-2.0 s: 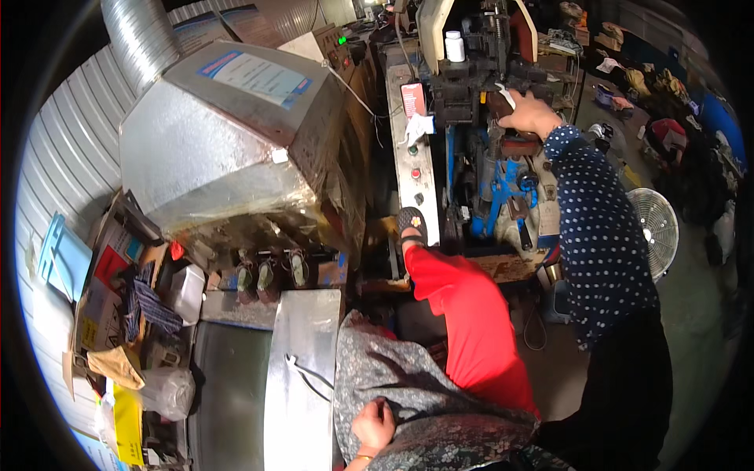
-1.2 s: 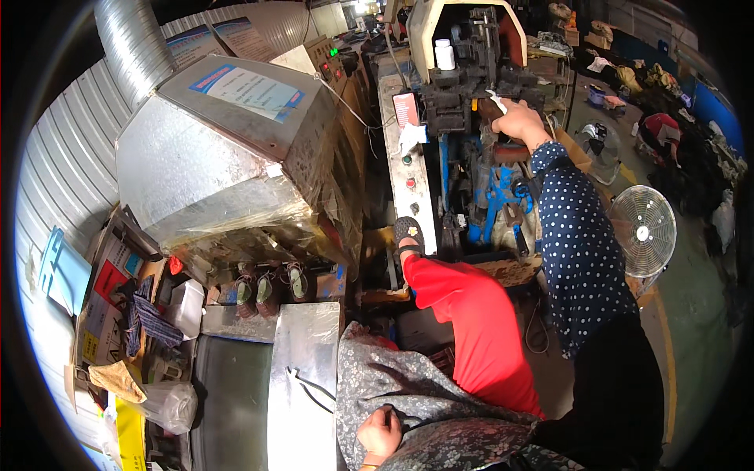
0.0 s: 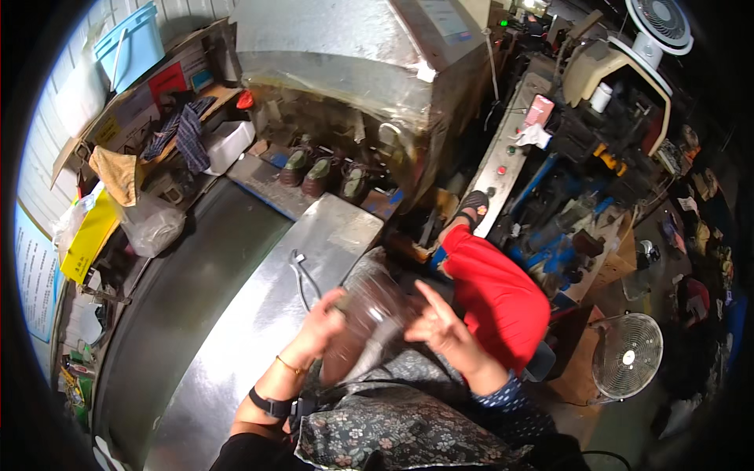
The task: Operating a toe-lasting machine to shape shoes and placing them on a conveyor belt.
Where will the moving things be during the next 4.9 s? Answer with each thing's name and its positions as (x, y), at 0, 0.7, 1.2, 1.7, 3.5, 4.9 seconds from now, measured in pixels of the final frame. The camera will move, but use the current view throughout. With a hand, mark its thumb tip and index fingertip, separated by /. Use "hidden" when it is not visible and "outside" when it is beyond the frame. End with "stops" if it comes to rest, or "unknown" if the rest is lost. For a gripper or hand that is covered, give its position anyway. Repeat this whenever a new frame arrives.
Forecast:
brown leather shoe with white insole: (365, 327) (373, 200) (383, 171) hidden hidden hidden
left hand: (350, 314)/(361, 293) (305, 293)/(295, 275) (305, 297)/(295, 280) (304, 298)/(294, 280) (298, 298)/(290, 281) (305, 287)/(296, 272)
right hand: (422, 347)/(413, 298) (368, 219)/(389, 207) (396, 170)/(392, 172) (332, 233)/(325, 226) unknown

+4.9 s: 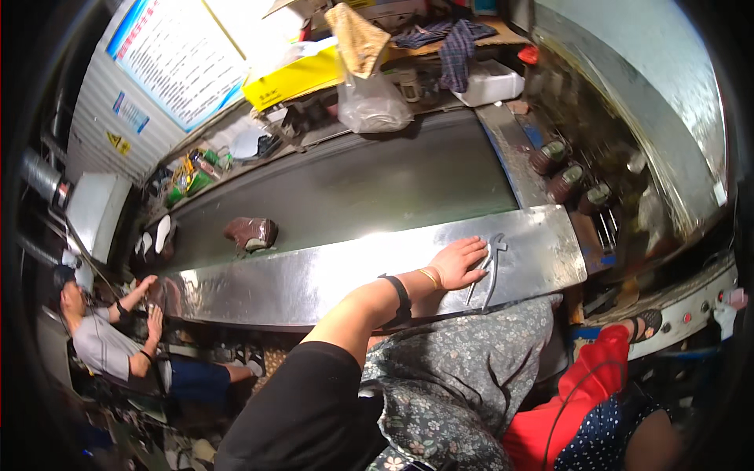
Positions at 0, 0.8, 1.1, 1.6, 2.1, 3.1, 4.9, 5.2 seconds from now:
brown leather shoe with white insole: (251, 233) (258, 220) (274, 208) (329, 223) (500, 411) (501, 389) (492, 359) (536, 361)
left hand: (481, 271)/(485, 251) (262, 229)/(261, 233) (270, 233)/(252, 225) (322, 253)/(338, 243) (507, 334)/(521, 339) (520, 344)/(538, 318) (479, 303)/(493, 316) (506, 306)/(522, 307)
right hand: (616, 355)/(625, 336) (525, 438)/(530, 424) (503, 450)/(506, 436) (486, 392)/(487, 376) (501, 377)/(535, 355) (492, 375)/(498, 367) (504, 351)/(518, 332) (525, 369)/(544, 336)

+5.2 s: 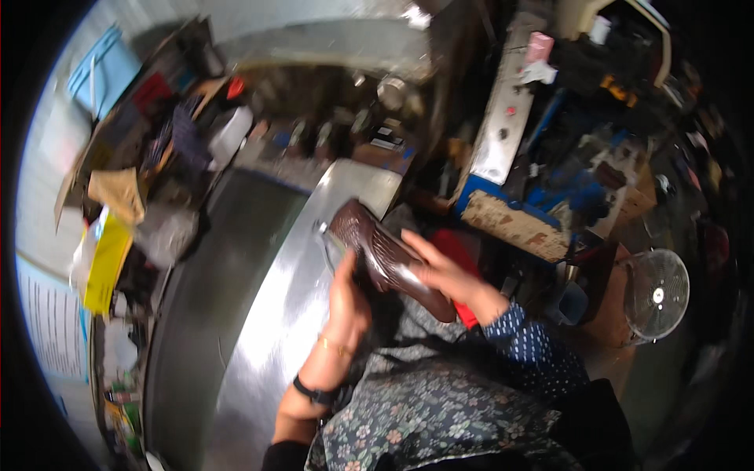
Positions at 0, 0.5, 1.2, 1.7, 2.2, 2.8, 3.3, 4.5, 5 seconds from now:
brown leather shoe with white insole: (386, 257) (612, 134) (615, 123) (627, 124) (621, 130) (618, 111) (621, 104) stops
left hand: (352, 256)/(368, 244) (392, 306)/(388, 283) (392, 305)/(388, 283) (399, 300)/(396, 277) (398, 300)/(394, 277) (391, 301)/(389, 278) unknown
right hand: (413, 271)/(404, 241) (603, 179)/(621, 151) (603, 148)/(612, 124) (620, 153)/(629, 127) (606, 161)/(618, 135) (602, 136)/(615, 113) (608, 125)/(619, 104) (614, 116)/(622, 97) (615, 114)/(629, 101)

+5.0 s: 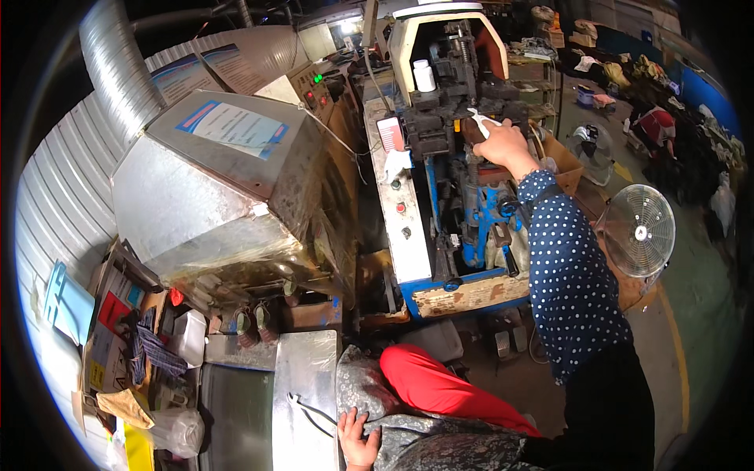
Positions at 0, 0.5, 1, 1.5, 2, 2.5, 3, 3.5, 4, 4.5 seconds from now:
brown leather shoe with white insole: (477, 128) (479, 129) (492, 153) (433, 260) (392, 448) (301, 334) (269, 316) (271, 306) stops
left hand: (375, 430)/(364, 415) (379, 430)/(367, 416) (379, 430)/(368, 416) (373, 415)/(367, 398) (390, 448)/(385, 425) (310, 426)/(298, 418) stops
right hand: (479, 150)/(487, 123) (480, 151)/(488, 121) (496, 188)/(503, 150) (455, 316)/(462, 274) (412, 420)/(399, 425) (316, 345)/(319, 324) (270, 334)/(279, 310) (316, 347)/(312, 341) (438, 436)/(429, 429) (475, 318)/(476, 293)

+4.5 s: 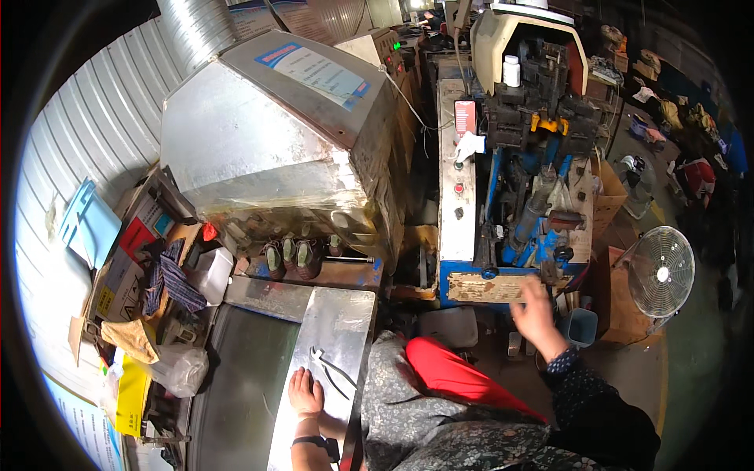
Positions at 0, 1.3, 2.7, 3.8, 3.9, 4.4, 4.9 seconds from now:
left hand: (317, 384)/(307, 372) (323, 388)/(309, 382) stops
right hand: (512, 308)/(519, 285) (537, 290)/(545, 283) stops

